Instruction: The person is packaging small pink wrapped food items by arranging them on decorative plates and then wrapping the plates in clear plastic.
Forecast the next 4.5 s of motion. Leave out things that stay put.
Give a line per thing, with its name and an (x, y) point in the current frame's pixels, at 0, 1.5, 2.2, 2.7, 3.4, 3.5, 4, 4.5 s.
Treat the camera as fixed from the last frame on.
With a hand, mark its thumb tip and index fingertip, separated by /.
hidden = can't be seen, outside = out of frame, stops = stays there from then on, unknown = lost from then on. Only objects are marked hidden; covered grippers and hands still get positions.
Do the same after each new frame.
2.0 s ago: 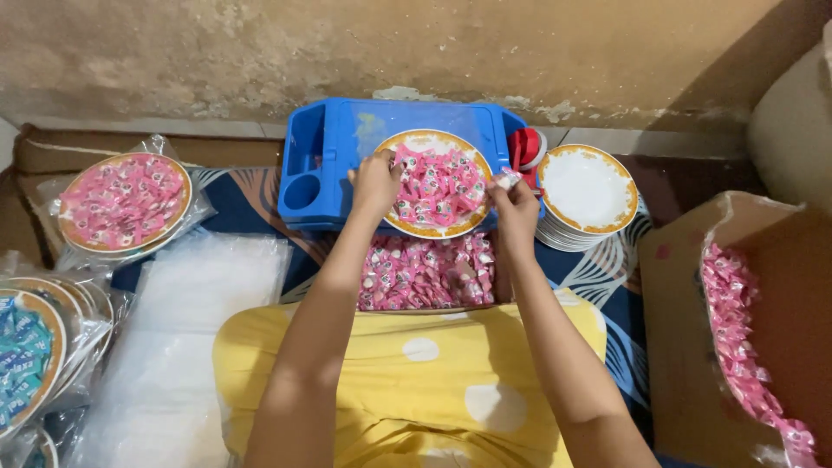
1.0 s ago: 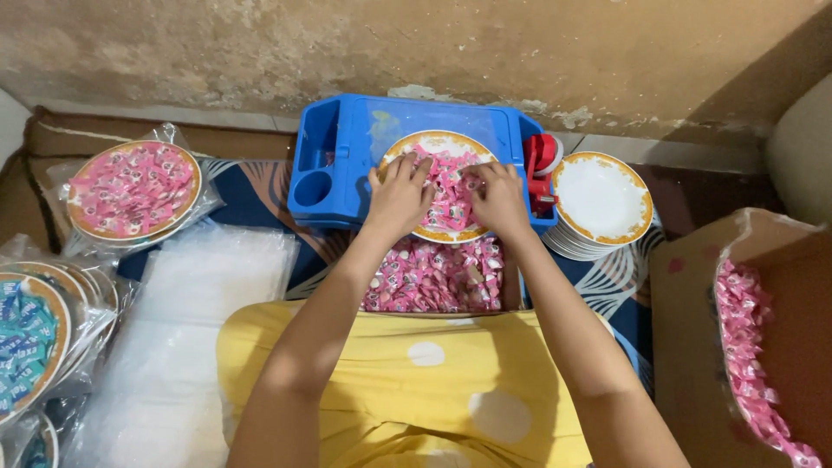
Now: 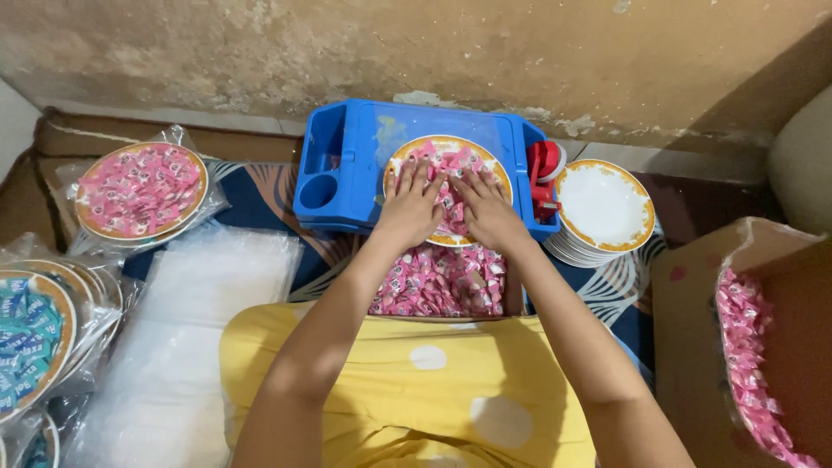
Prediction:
small bunch of pink wrapped candies: hidden hidden hidden hidden (390, 269) (403, 254) (429, 212) (403, 202)
small bunch of pink wrapped candies: hidden hidden hidden hidden (492, 286) (503, 266) (476, 202) (493, 210)
left hand: (439, 208)/(440, 175) (419, 322)/(413, 291) (393, 290)/(392, 256) (383, 287)/(382, 262) (396, 270)/(384, 258) (410, 252)/(395, 240) (441, 224)/(436, 211) (405, 202)/(403, 195)
right hand: (470, 208)/(452, 180) (442, 316)/(452, 293) (472, 287)/(479, 268) (476, 302)/(478, 268) (488, 291)/(499, 266) (495, 273)/(507, 249) (472, 213)/(470, 191) (492, 219)/(486, 208)

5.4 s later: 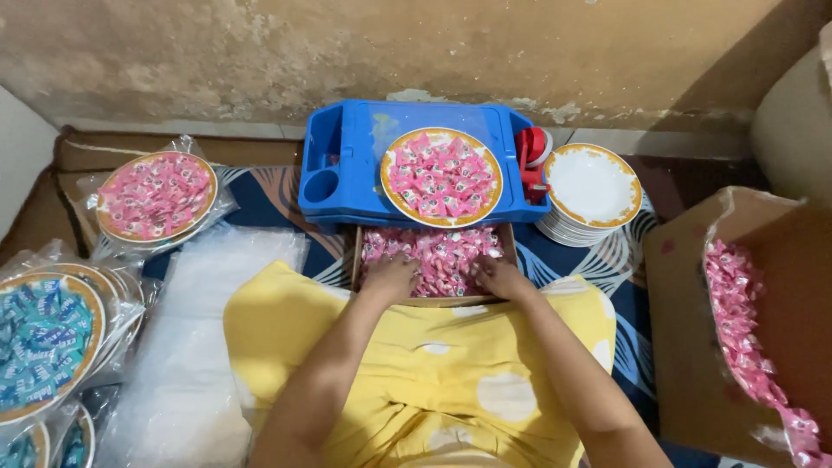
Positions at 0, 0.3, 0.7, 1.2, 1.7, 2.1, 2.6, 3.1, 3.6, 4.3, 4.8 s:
small bunch of pink wrapped candies: hidden hidden hidden (401, 248) (412, 177) (425, 162) hidden hidden hidden hidden hidden
small bunch of pink wrapped candies: hidden hidden hidden (480, 256) (474, 184) (467, 176) (484, 165) (481, 165) (496, 176) hidden hidden
left hand: (418, 278)/(417, 266) (404, 293)/(403, 286) (391, 273)/(404, 261) (407, 253)/(411, 237) (414, 189)/(418, 167) (420, 169)/(433, 163) (411, 181)/(435, 162) (418, 203)/(423, 183) (425, 206)/(430, 191) (418, 297)/(420, 270) (412, 312)/(420, 294)
right hand: (475, 272)/(478, 264) (451, 294)/(446, 282) (460, 282)/(453, 269) (472, 261)/(472, 240) (460, 188)/(465, 179) (457, 183)/(459, 172) (481, 167)/(478, 153) (478, 170)/(475, 154) (497, 181)/(496, 171) (437, 290)/(437, 273) (440, 310)/(437, 290)

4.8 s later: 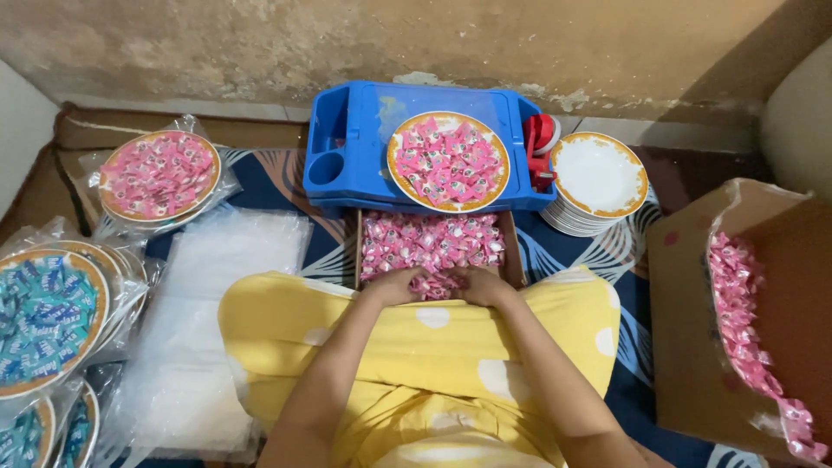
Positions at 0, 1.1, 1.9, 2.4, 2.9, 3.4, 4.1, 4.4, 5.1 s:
small bunch of pink wrapped candies: hidden (389, 248) (413, 153) (441, 129) hidden hidden hidden hidden hidden
small bunch of pink wrapped candies: hidden (468, 260) (489, 166) (485, 141) (500, 143) (495, 155) hidden hidden hidden
left hand: (420, 296)/(428, 279) (396, 252)/(398, 238) (419, 157)/(422, 141) (439, 141)/(451, 130) (430, 179)/(436, 162) (443, 185)/(442, 156) (438, 178)/(430, 147) (434, 192)/(428, 167) (424, 289)/(431, 262)
right hand: (448, 295)/(445, 275) (461, 264)/(464, 243) (481, 176)/(478, 152) (496, 150)/(490, 123) (507, 151)/(504, 128) (489, 161)/(491, 149) (469, 183)/(465, 164) (476, 162)/(484, 159) (466, 263)/(471, 258)

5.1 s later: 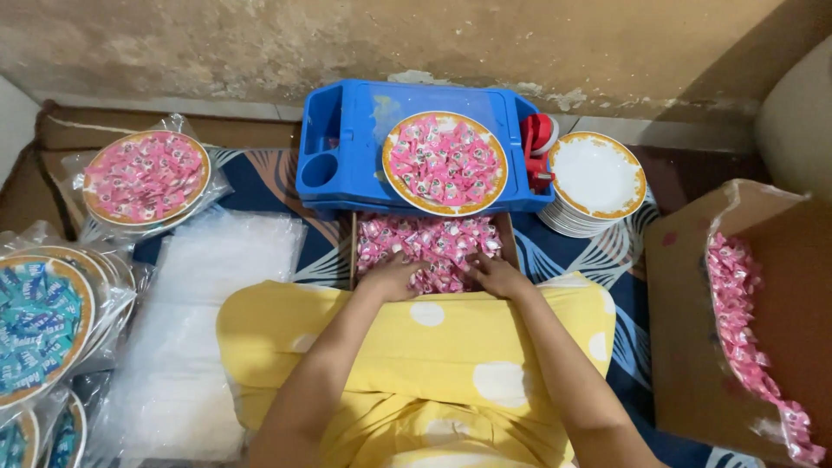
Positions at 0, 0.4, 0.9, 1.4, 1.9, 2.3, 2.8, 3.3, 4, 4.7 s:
pink wrapped candy: hidden hidden (388, 256) (377, 208) (420, 164) hidden hidden hidden hidden hidden
pink wrapped candy: hidden hidden hidden (469, 257) (485, 239) (486, 179) (489, 160) (494, 155) hidden hidden
left hand: (420, 295)/(427, 267) (404, 291)/(414, 271) (386, 266)/(384, 250) (382, 220)/(381, 205) (414, 177)/(427, 163) (411, 202)/(424, 172) (397, 245)/(402, 226) (410, 216)/(411, 193) (440, 184)/(424, 151) (451, 189)/(447, 152)
right hand: (463, 268)/(467, 263) (457, 286)/(446, 272) (464, 267)/(469, 236) (460, 267)/(460, 248) (477, 244)/(483, 224) (475, 188)/(479, 166) (486, 159)/(482, 137) (495, 162)/(495, 145) (471, 162)/(464, 149) (485, 158)/(486, 151)

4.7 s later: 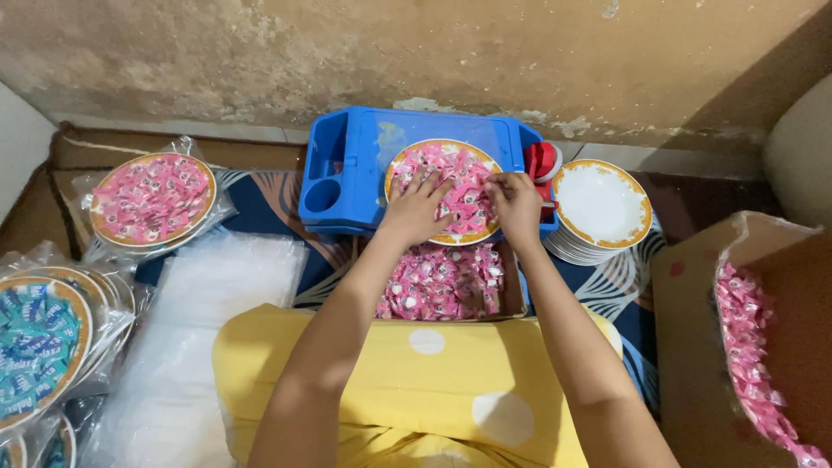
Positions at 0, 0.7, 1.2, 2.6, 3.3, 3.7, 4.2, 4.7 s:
pink wrapped candy: hidden hidden hidden (384, 285) (406, 198) (433, 185) hidden hidden
left hand: (453, 218)/(450, 182) (433, 220)/(422, 191) (409, 290)/(408, 279) (390, 287)/(393, 279) (403, 202)/(409, 192) (425, 197)/(439, 190) (406, 193)/(430, 178) (408, 224)/(415, 209)
right hand: (487, 189)/(488, 182) (487, 215)/(484, 202) (489, 276)/(490, 272) (467, 286)/(467, 281) stops

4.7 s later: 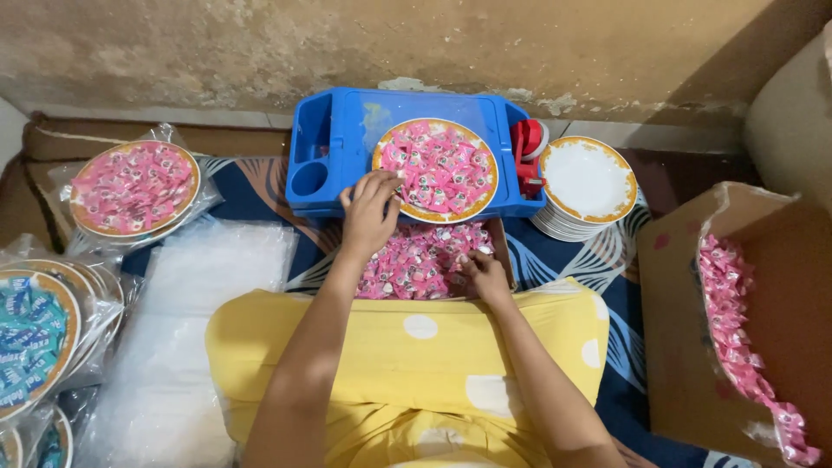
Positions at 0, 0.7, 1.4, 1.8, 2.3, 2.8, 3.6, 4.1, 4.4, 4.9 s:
pink wrapped candy: (467, 261) (495, 239) (498, 173) (489, 172) hidden hidden hidden hidden hidden hidden
pink wrapped candy: hidden hidden hidden hidden hidden hidden (374, 249) (415, 165) (419, 151) hidden
left hand: (397, 199)/(404, 184) (380, 240)/(381, 222) (392, 272)/(390, 258) (400, 274)/(396, 257) (393, 280)/(397, 265) (401, 286)/(394, 266) (384, 254)/(379, 241) (415, 170)/(423, 164) (414, 162)/(426, 151) (398, 211)/(407, 199)
right hand: (459, 260)/(460, 257) (496, 239)/(492, 237) (497, 178)/(495, 168) (499, 185)/(487, 167) (501, 227)/(491, 227) (449, 288)/(444, 261) (460, 267)/(456, 253) (460, 268)/(458, 255) (459, 267)/(458, 254) (466, 257)/(468, 253)

